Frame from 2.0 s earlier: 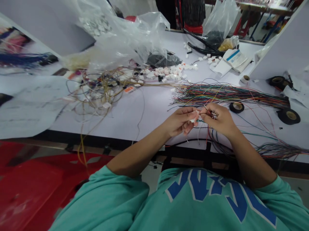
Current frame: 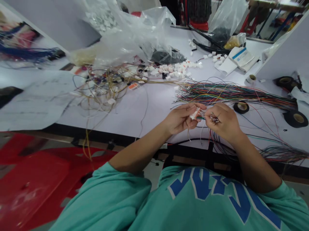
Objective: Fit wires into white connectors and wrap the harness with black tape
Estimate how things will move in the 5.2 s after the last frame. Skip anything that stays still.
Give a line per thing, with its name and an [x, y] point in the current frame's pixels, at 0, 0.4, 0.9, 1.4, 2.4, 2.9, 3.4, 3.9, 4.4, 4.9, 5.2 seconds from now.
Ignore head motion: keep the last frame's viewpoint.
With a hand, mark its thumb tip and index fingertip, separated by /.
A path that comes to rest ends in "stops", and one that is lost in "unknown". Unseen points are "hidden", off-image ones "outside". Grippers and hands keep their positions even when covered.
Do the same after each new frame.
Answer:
left hand: [200, 109]/[204, 109] [200, 109]/[203, 111] [200, 109]/[204, 110] [201, 112]/[206, 112] [203, 110]/[202, 110] [202, 109]/[198, 114] [200, 116]/[206, 106] [200, 115]/[203, 107] [200, 116]/[202, 107] [200, 115]/[201, 107] [203, 117]/[202, 108]
right hand: [208, 114]/[207, 121] [209, 115]/[207, 122] [210, 115]/[206, 121] [205, 116]/[203, 123] [203, 115]/[200, 115] [206, 110]/[202, 110] [211, 115]/[212, 121] [210, 118]/[212, 122] [210, 118]/[212, 122] [209, 118]/[210, 123] [206, 118]/[209, 123]

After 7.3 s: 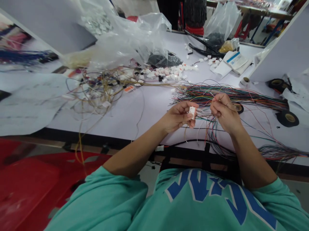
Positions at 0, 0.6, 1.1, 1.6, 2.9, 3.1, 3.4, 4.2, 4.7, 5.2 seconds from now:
right hand: [212, 99]/[213, 103] [205, 114]/[205, 118] [206, 113]/[206, 120] [206, 116]/[206, 122] [200, 115]/[198, 119] [199, 114]/[196, 119] [200, 114]/[199, 118] [198, 117]/[201, 119] [208, 113]/[205, 115] [204, 110]/[204, 112]

